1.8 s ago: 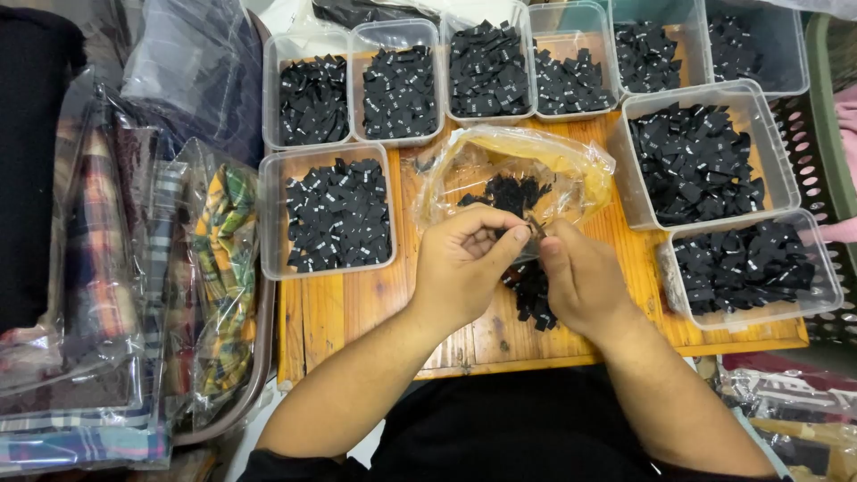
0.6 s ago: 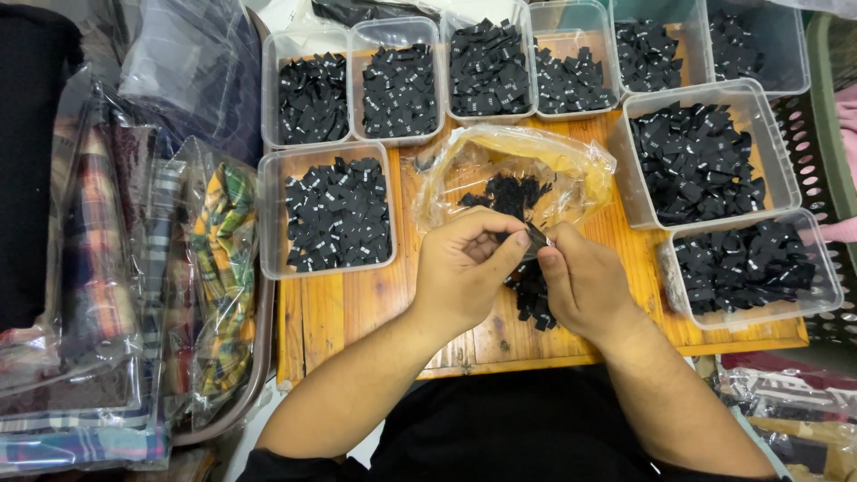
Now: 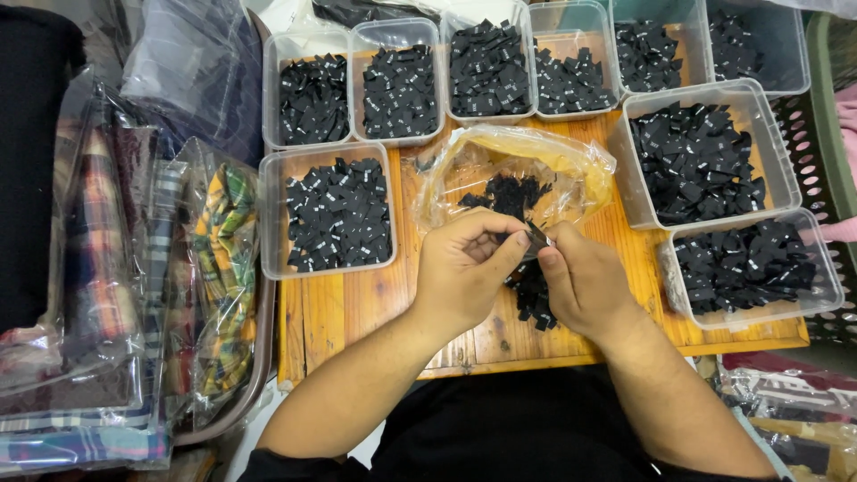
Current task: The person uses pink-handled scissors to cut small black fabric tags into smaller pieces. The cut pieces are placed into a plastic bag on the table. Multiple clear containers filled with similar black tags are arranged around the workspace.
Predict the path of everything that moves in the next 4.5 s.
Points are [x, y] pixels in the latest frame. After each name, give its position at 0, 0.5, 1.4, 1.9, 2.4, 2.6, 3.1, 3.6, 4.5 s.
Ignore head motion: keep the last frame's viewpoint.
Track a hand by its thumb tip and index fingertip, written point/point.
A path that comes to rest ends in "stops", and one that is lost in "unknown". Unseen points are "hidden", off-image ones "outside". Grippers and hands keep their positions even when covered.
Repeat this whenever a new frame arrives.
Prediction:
pink-handled scissors: [540, 237] [541, 237] [574, 249] [594, 235] [595, 236] [596, 240] [595, 239] [573, 244] [539, 246]
small black fabric tag: [529, 232] [530, 232] [532, 230] [539, 248] [537, 233] [539, 237] [540, 237] [527, 232] [516, 229]
left hand: [526, 233]/[528, 228] [528, 235]/[530, 228] [530, 243]/[530, 210] [540, 259]/[540, 218] [535, 241]/[537, 225] [531, 238]/[535, 227] [537, 240]/[537, 228] [520, 232]/[521, 229] [511, 226]/[512, 221]
right hand: [548, 250]/[542, 256] [549, 246]/[543, 260] [538, 252]/[537, 248] [551, 247]/[550, 239] [551, 236]/[543, 233] [552, 242]/[550, 234] [549, 241]/[546, 237] [582, 244]/[543, 253] [547, 252]/[536, 268]

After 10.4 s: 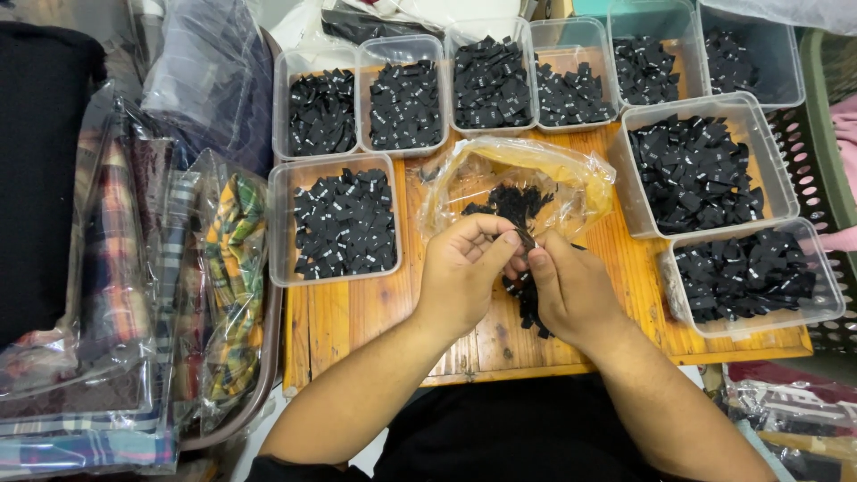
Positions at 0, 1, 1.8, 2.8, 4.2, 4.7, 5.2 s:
pink-handled scissors: [533, 244] [532, 243] [585, 238] [755, 267] [586, 76] [604, 215] [562, 284]
small black fabric tag: [520, 232] [520, 234] [538, 239] hidden hidden hidden hidden
left hand: [515, 233]/[517, 232] [515, 235]/[516, 233] [526, 241]/[538, 232] [531, 257]/[526, 239] [530, 257]/[540, 252] [472, 216]/[483, 201] [488, 225]/[499, 218]
right hand: [539, 248]/[529, 265] [536, 250]/[529, 266] [555, 241]/[549, 237] [719, 261]/[719, 265] [589, 83]/[592, 109] [579, 234]/[587, 221] [555, 294]/[549, 277]

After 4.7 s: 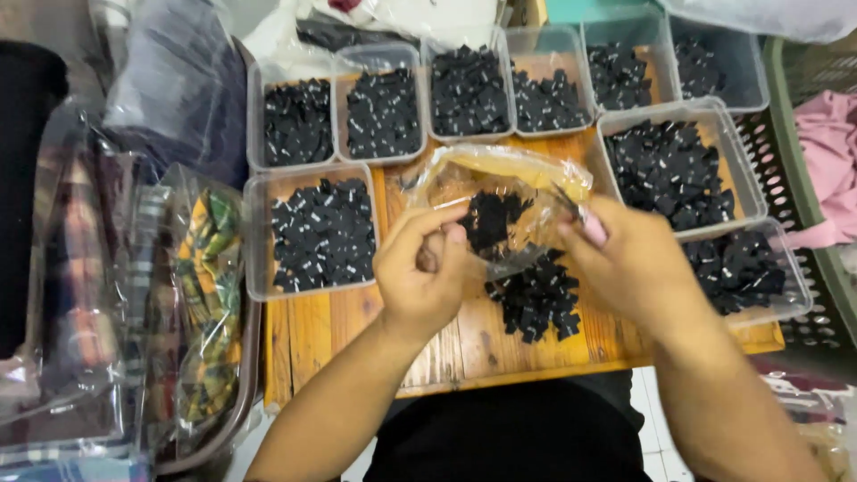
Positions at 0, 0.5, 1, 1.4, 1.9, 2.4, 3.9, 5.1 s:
pink-handled scissors: [587, 221] [547, 289] [567, 286] [576, 284] [582, 287] [589, 286] [593, 281] [524, 255]
small black fabric tag: hidden hidden hidden [542, 280] [538, 283] [544, 286] [544, 276] [509, 247]
left hand: [456, 227]/[467, 212] [473, 236]/[483, 229] [505, 260]/[518, 253] [533, 279]/[547, 269] [524, 273]/[536, 261] [539, 284]/[547, 271] [545, 282]/[543, 263] [506, 247]/[508, 244]
right hand: [562, 240]/[570, 227] [541, 300]/[535, 282] [549, 293]/[543, 279] [544, 296]/[548, 285] [544, 298]/[548, 289] [550, 291]/[553, 284] [552, 281]/[550, 271] [530, 265]/[522, 276]

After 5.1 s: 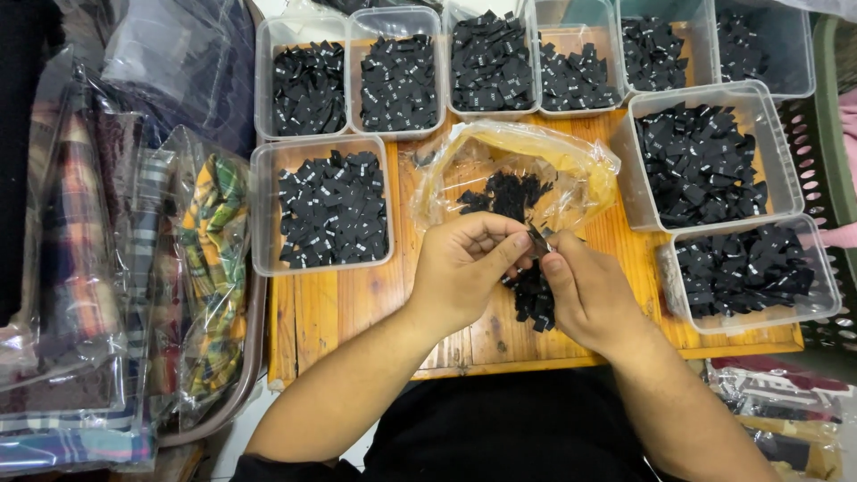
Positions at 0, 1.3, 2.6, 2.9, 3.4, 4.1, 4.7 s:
pink-handled scissors: [544, 244] [541, 233] [573, 239] [572, 239] [555, 247] [589, 241] [591, 243]
small black fabric tag: [532, 234] [533, 230] [518, 220] [524, 228] [527, 231] [536, 240] [546, 243]
left hand: [528, 235]/[530, 232] [524, 233]/[527, 230] [516, 228]/[518, 201] [518, 231]/[515, 219] [522, 232]/[520, 208] [533, 242]/[525, 212] [544, 248]/[542, 221]
right hand: [551, 254]/[539, 266] [554, 239]/[548, 270] [574, 246]/[545, 257] [577, 245]/[542, 256] [567, 252]/[547, 282] [549, 247]/[544, 234] [558, 243]/[552, 241]

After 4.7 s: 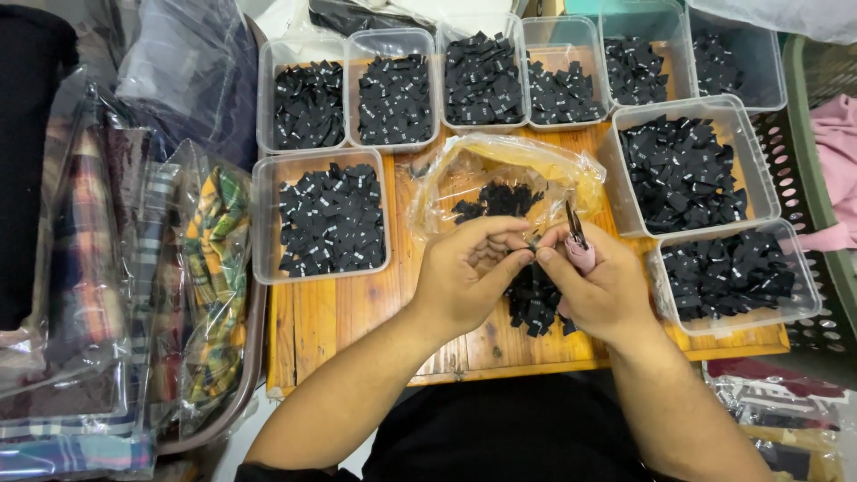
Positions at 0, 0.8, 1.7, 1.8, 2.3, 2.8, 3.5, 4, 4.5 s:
pink-handled scissors: [577, 246] [557, 259] [543, 254] [542, 252] [540, 249] stops
small black fabric tag: [534, 246] [532, 248] [526, 244] [526, 243] stops
left hand: [532, 251]/[530, 225] [517, 243]/[524, 235] [517, 240]/[522, 229] [516, 240]/[521, 230] [515, 239]/[520, 229] [516, 237]/[519, 227] [511, 232]/[515, 224] [514, 236]/[514, 225] [515, 240]/[517, 231]
right hand: [547, 247]/[540, 245] [564, 264]/[550, 278] [551, 258]/[545, 277] [551, 257]/[544, 276] [547, 255]/[543, 277] [551, 251]/[549, 280] [545, 250]/[543, 274] stops

